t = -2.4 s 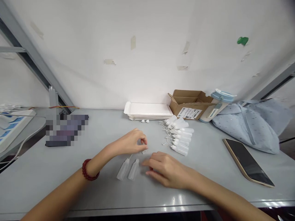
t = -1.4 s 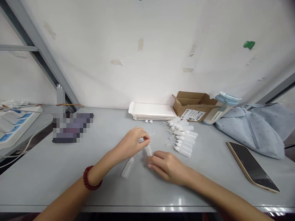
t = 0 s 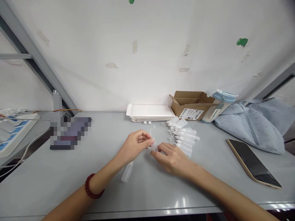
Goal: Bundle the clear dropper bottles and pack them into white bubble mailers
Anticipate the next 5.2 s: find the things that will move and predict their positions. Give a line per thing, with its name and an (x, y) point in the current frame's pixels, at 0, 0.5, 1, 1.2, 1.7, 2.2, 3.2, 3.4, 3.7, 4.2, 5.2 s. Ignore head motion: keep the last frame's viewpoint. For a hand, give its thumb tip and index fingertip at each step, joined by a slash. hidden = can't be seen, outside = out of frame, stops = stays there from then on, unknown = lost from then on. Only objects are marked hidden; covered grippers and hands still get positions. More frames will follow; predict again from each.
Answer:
clear dropper bottle: (154, 149) (155, 150) (156, 149) (156, 150) (157, 150) (157, 148) (162, 140) (165, 137) (166, 134) (162, 141) (162, 145)
thin white cap tether: (152, 131) (155, 133) (159, 135) (157, 138) (150, 139) (147, 137) (154, 130) (157, 127) (159, 126) hidden hidden
white needle-tip cap: (145, 122) (145, 122) (145, 122) (145, 122) (145, 122) (145, 122) (145, 122) (145, 122) (148, 126) (158, 140) (159, 144)
left hand: (155, 140)/(152, 140) (156, 142)/(154, 143) (157, 146)/(157, 144) (156, 150)/(157, 146) (155, 146)/(155, 144) (155, 144)/(155, 144) (145, 127)/(146, 124) (147, 126)/(148, 123) (150, 128)/(149, 128) (156, 139)/(156, 142) (159, 144)/(157, 149)
right hand: (159, 155)/(154, 155) (161, 155)/(153, 154) (161, 154)/(155, 157) (161, 154)/(154, 156) (158, 155)/(156, 151) (158, 153)/(159, 141) (162, 140)/(160, 137) (164, 137)/(162, 134) (166, 135)/(163, 132) (162, 140)/(156, 140) (162, 143)/(159, 144)

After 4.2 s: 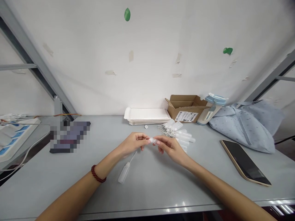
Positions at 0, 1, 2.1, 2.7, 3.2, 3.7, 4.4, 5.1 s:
clear dropper bottle: (157, 142) (157, 146) (157, 145) (158, 143) (158, 141) (158, 143) (158, 144) (178, 126)
left hand: (152, 140)/(152, 143) (154, 144)/(153, 149) (154, 144)/(153, 149) (151, 140)/(149, 149) (154, 144)/(154, 148) (154, 145)/(153, 151) (156, 146)/(152, 156) (150, 141)/(152, 141)
right hand: (157, 141)/(152, 142) (157, 144)/(155, 145) (157, 143)/(154, 144) (156, 148)/(156, 143) (159, 140)/(157, 143) (159, 140)/(156, 145) (159, 141)/(158, 147) (182, 124)/(180, 125)

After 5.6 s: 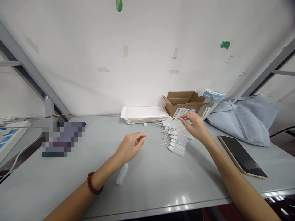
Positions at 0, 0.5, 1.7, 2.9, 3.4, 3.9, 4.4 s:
clear dropper bottle: (122, 174) (122, 174) (146, 146) (144, 147) (147, 144) stops
white needle-tip cap: (145, 125) hidden (136, 139) (139, 145) (140, 144) stops
left hand: (144, 138)/(147, 140) (144, 128)/(147, 131) (141, 141)/(138, 140) (141, 142)/(139, 147) (142, 145)/(142, 147) (142, 140)/(142, 141) (143, 145)/(144, 146)
right hand: (181, 118)/(180, 120) (152, 147)/(148, 145) (144, 156)/(145, 140) (141, 153)/(142, 149) (142, 151)/(144, 144) (145, 147)/(146, 142) (144, 147)/(147, 143)

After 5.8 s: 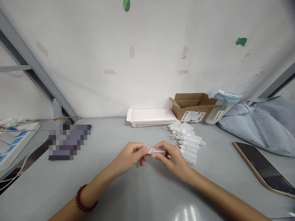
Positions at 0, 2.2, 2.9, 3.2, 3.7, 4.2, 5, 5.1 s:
clear dropper bottle: (157, 152) (162, 144) (159, 149) (159, 150) (158, 151) (159, 145) (161, 141) (160, 143)
white needle-tip cap: (149, 151) (154, 145) (152, 150) (152, 151) (152, 153) (153, 146) (156, 142) (155, 144)
right hand: (152, 153)/(154, 151) (159, 144)/(158, 144) (156, 150)/(154, 149) (156, 150)/(155, 153) (156, 146)/(155, 154) (158, 144)/(156, 148) (162, 140)/(160, 145) (161, 141)/(159, 147)

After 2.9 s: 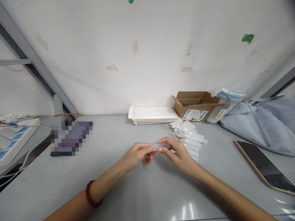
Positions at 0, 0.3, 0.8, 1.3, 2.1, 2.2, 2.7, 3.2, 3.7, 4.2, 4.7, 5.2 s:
clear dropper bottle: (162, 147) (162, 147) (161, 149) (162, 143) (164, 139) (163, 141) (163, 144) (162, 143) (160, 146) (160, 143) (158, 147) (156, 142)
white needle-tip cap: (154, 148) (155, 149) (155, 150) (157, 143) (159, 140) (158, 141) (158, 143) (158, 143) (157, 146) (157, 143) (155, 147) (150, 143)
left hand: (155, 145)/(155, 158) (156, 150)/(149, 164) (154, 153)/(152, 159) (152, 146)/(153, 150) (151, 144)/(152, 146) (151, 143)/(153, 147) (151, 142)/(153, 148) (151, 143)/(152, 148) (151, 146)/(153, 152) (152, 145)/(153, 144) (151, 146)/(151, 153) (146, 141)/(145, 149)
right hand: (158, 148)/(157, 146) (159, 147)/(157, 151) (159, 144)/(158, 152) (161, 142)/(158, 145) (165, 137)/(162, 143) (164, 138)/(162, 144) (164, 140)/(161, 146) (164, 141)/(161, 146) (162, 144)/(158, 150) (162, 141)/(158, 146) (159, 144)/(156, 149) (162, 139)/(160, 141)

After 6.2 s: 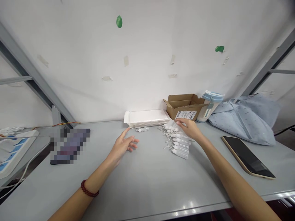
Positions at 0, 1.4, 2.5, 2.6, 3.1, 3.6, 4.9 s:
clear dropper bottle: hidden (154, 134) (153, 137) (153, 137) (152, 139) (152, 142) (152, 144)
thin white cap tether: hidden (148, 141) (149, 146) (149, 146) (149, 148) (151, 150) (147, 151)
white needle-tip cap: hidden (150, 136) (148, 140) (149, 140) (148, 142) (148, 146) (147, 145)
left hand: (134, 135)/(129, 128) (142, 144)/(145, 145) (144, 143)/(146, 150) (143, 143)/(146, 150) (144, 146)/(147, 152) (146, 149)/(148, 157) (143, 147)/(144, 153)
right hand: (178, 122)/(174, 122) (163, 132)/(161, 129) (161, 135)/(159, 133) (161, 135)/(159, 133) (160, 137)/(157, 135) (159, 139)/(155, 138) (159, 142)/(155, 140)

